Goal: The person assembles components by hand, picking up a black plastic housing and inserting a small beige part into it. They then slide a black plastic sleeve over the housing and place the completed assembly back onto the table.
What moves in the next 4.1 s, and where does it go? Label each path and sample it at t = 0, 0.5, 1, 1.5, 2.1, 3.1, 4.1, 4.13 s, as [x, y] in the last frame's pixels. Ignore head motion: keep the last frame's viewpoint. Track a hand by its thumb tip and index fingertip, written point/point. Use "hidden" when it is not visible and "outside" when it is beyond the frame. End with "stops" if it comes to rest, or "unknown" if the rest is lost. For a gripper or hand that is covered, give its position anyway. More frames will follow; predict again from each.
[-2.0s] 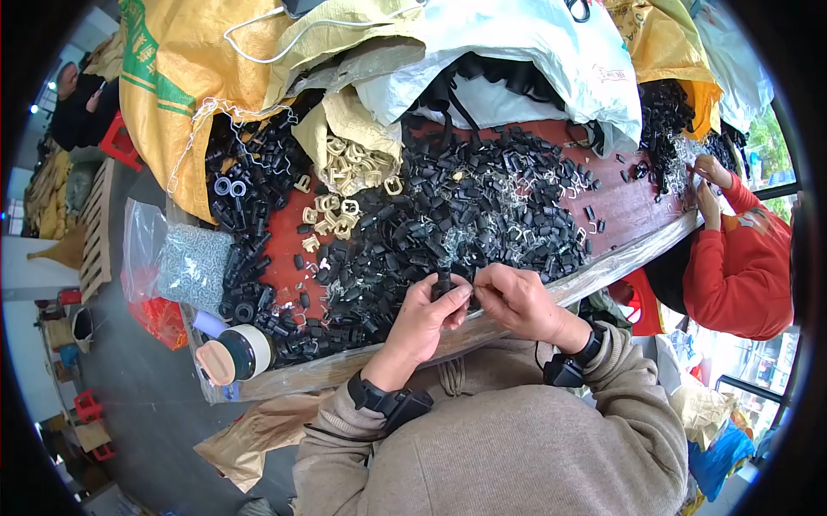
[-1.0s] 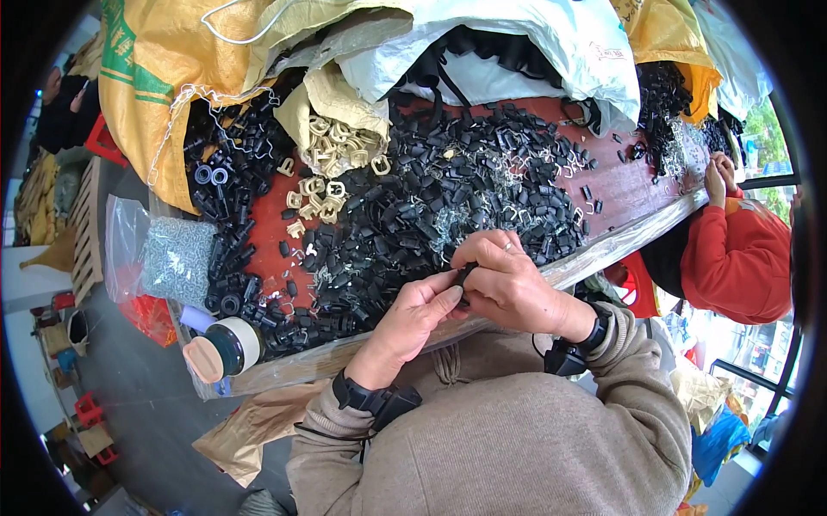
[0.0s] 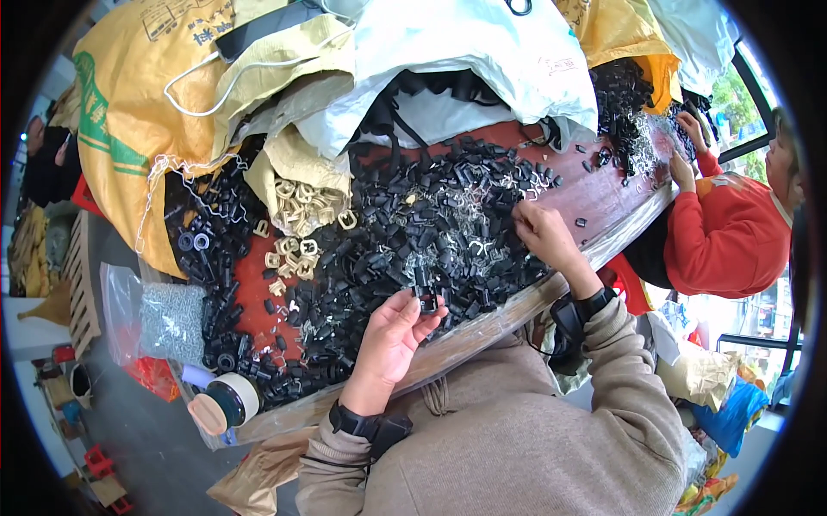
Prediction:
black plastic housing: [425, 290] [421, 285] [427, 290] [418, 291] [433, 296] [455, 297] [404, 292] [407, 292]
small metal clip: hidden [521, 200] [447, 288] [436, 295] hidden hidden hidden hidden
left hand: [412, 301]/[426, 292] [408, 298]/[422, 290] [414, 304]/[429, 284] [407, 314]/[421, 290] [419, 310]/[433, 297] [329, 288]/[318, 266] [397, 304]/[402, 286] [400, 305]/[405, 288]
right hand: [520, 221]/[524, 212] [522, 200]/[525, 199] [454, 288]/[456, 291] [445, 291]/[451, 292] [453, 308]/[455, 301] [444, 310]/[445, 291] [443, 287]/[442, 288] [443, 289]/[443, 292]

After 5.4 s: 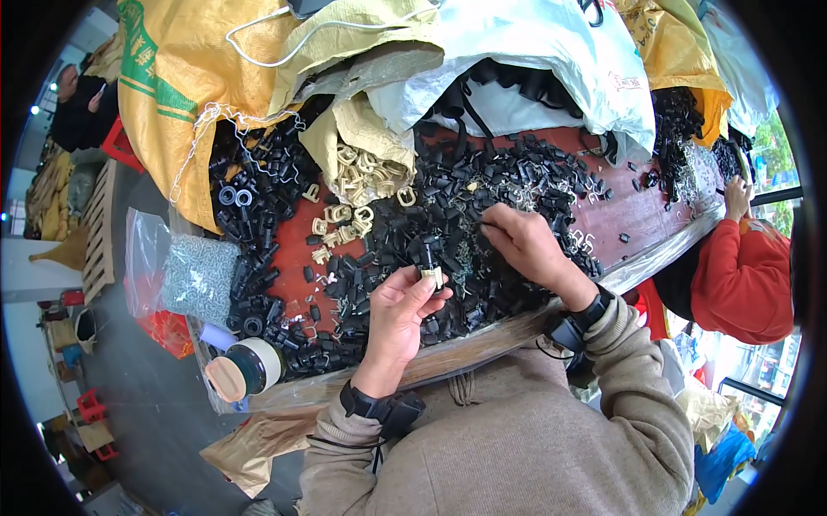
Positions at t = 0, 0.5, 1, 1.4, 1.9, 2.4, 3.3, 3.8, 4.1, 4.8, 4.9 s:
black plastic housing: [428, 258] [456, 265] [461, 270] [463, 270] [475, 285] [455, 281] [461, 294] [463, 303] [466, 307] hidden hidden
beige plastic ring part: [433, 276] [459, 281] [463, 286] [465, 287] [467, 289] [456, 291] [459, 294] [462, 302] [464, 304] hidden hidden
small black plastic button: hidden [482, 277] [479, 284] [484, 274] [477, 287] [451, 284] hidden hidden hidden hidden hidden
black plastic sleeve with strap: hidden hidden hidden hidden hidden hidden [502, 284] [491, 302] [488, 307] stops
left hand: [425, 280]/[430, 270] [455, 284]/[459, 273] [463, 289]/[465, 274] [462, 289]/[464, 276] [466, 297]/[475, 285] [450, 288]/[465, 277] [462, 296]/[466, 279] [467, 306]/[466, 290] [470, 308]/[469, 289] [481, 323]/[464, 271] [486, 327]/[470, 272]
right hand: [487, 235]/[485, 225] [494, 271]/[488, 265] [490, 289]/[480, 271] [491, 279]/[483, 263] [481, 301]/[481, 280] [530, 160]/[534, 149] [505, 310]/[480, 267] [496, 322]/[482, 290] [482, 327]/[464, 283] [492, 356]/[463, 298] [491, 351]/[465, 298]

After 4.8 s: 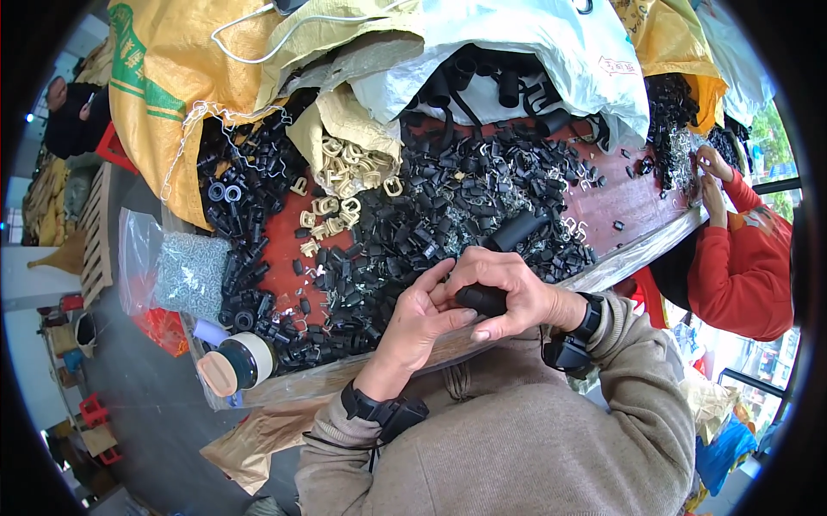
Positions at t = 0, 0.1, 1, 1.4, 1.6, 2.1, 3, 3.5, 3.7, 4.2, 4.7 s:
black plastic housing: hidden hidden hidden hidden hidden hidden hidden [334, 276] [392, 297] [399, 290] [413, 268]
black plastic sleeve with strap: [482, 299] [482, 299] [632, 317] hidden hidden hidden hidden hidden hidden hidden hidden
black plastic housing: hidden hidden hidden hidden hidden hidden hidden [334, 276] [392, 297] [399, 290] [413, 268]
left hand: [471, 313]/[454, 260] [476, 316]/[459, 261] [489, 275]/[487, 236] [259, 138]/[257, 135] [244, 101]/[241, 97] [225, 129]/[222, 125] [275, 184]/[260, 180] [320, 249]/[337, 246] [383, 270]/[398, 263] [402, 297]/[408, 268] [424, 281]/[436, 254]
right hand: [481, 346]/[451, 287] [479, 341]/[453, 287] [640, 330]/[623, 309] [596, 323]/[589, 295] [598, 323]/[594, 302] [602, 322]/[594, 309] [587, 309]/[582, 295] [572, 293]/[569, 281] [490, 265]/[490, 260] [474, 242]/[476, 241] [471, 256]/[472, 261]

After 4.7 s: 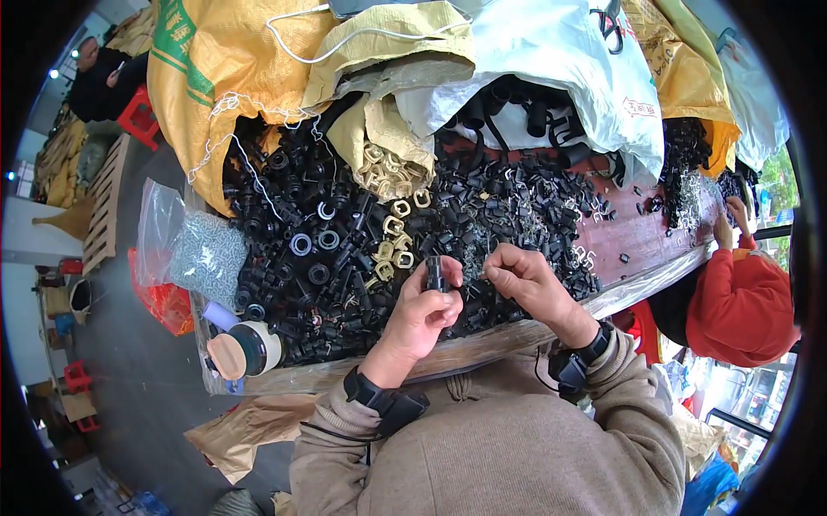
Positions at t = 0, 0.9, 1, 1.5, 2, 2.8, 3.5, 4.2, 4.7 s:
black plastic housing: [435, 276] [419, 278] [431, 284] [448, 300] [431, 282] [457, 291] [477, 300] [476, 291] [475, 284]
black plastic housing: [435, 276] [419, 278] [431, 284] [448, 300] [431, 282] [457, 291] [477, 300] [476, 291] [475, 284]
left hand: [445, 289]/[457, 265] [450, 285]/[447, 261] [463, 288]/[456, 269] [467, 280]/[462, 276] [459, 277]/[462, 285] [459, 282]/[469, 278] [467, 298]/[479, 288] [471, 299]/[481, 291] [467, 293]/[478, 284]
right hand: [490, 271]/[489, 276] [485, 270]/[485, 270] [482, 273]/[483, 272] [478, 280]/[478, 274] [478, 277]/[480, 267] [489, 303]/[492, 296] [489, 314]/[494, 307] [543, 237]/[547, 231] [551, 227]/[553, 224]

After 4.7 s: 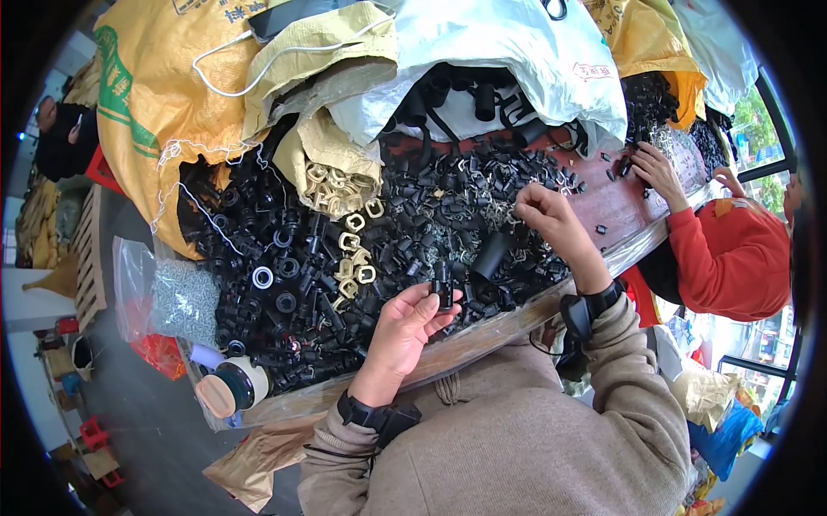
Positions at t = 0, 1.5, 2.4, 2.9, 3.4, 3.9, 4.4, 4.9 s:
black plastic housing: [442, 286] [441, 284] [442, 303] [350, 309] [403, 333] [421, 346] [420, 348] [308, 309]
beige plastic ring part: hidden hidden hidden hidden [409, 320] [426, 337] [424, 341] [316, 316]
black plastic housing: [442, 286] [441, 284] [442, 303] [350, 309] [403, 333] [421, 346] [420, 348] [308, 309]
small metal clip: [516, 209] [461, 289] hidden hidden hidden hidden hidden hidden
left hand: [435, 297]/[447, 285] [427, 296]/[441, 278] [430, 311]/[441, 299] [347, 326]/[356, 310] [381, 326]/[407, 319] [396, 338]/[427, 337] [399, 336]/[426, 339] [322, 323]/[309, 305]
right hand: [516, 212]/[518, 208] [470, 285]/[474, 289] [459, 316]/[459, 307] [373, 275]/[370, 262] [426, 336]/[398, 312] [443, 354]/[411, 337] [443, 352]/[412, 338] [446, 319]/[431, 308]

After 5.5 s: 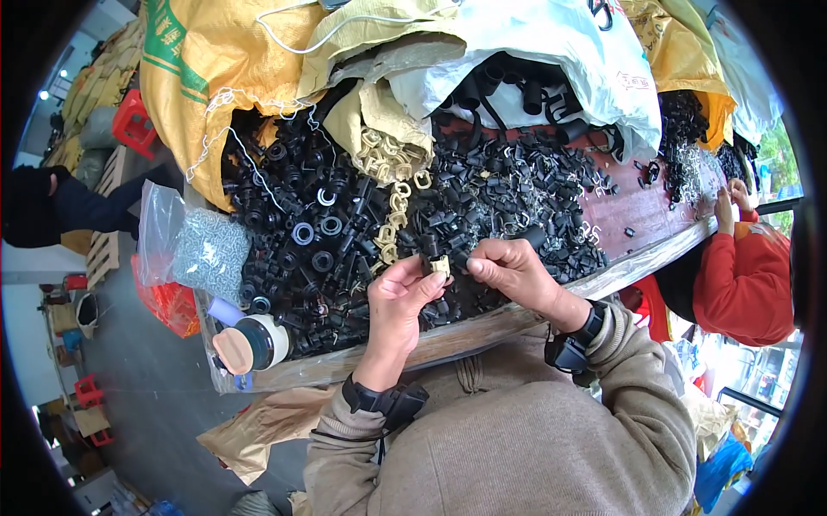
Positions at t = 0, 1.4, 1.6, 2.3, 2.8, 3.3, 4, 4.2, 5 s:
black plastic housing: [434, 254] [472, 281] [479, 291] [464, 281] [455, 287] [471, 302] [474, 301] hidden hidden
beige plastic ring part: [439, 267] hidden [475, 292] [464, 288] [456, 286] [472, 302] [476, 296] hidden hidden
small black plastic button: [470, 267] [473, 280] [470, 281] [462, 282] hidden hidden hidden hidden hidden
black plastic sleeve with strap: [531, 239] [531, 239] [531, 239] [561, 230] [578, 216] [506, 301] [497, 301] [513, 314] hidden
black plastic housing: [434, 254] [472, 281] [479, 291] [464, 281] [455, 287] [471, 302] [474, 301] hidden hidden
left hand: [440, 276]/[434, 255] [463, 286]/[472, 274] [474, 291]/[487, 283] [456, 282]/[465, 271] [455, 285]/[460, 273] [474, 304]/[479, 293] [483, 299]/[487, 287] [487, 298]/[486, 275] [350, 282]/[333, 269]
right hand: [470, 267]/[470, 272] [478, 287]/[479, 271] [488, 305]/[486, 281] [565, 256]/[562, 216] [610, 206]/[564, 200] [506, 321]/[493, 284] [495, 322]/[482, 281] [510, 343]/[480, 293] [636, 314]/[644, 306]

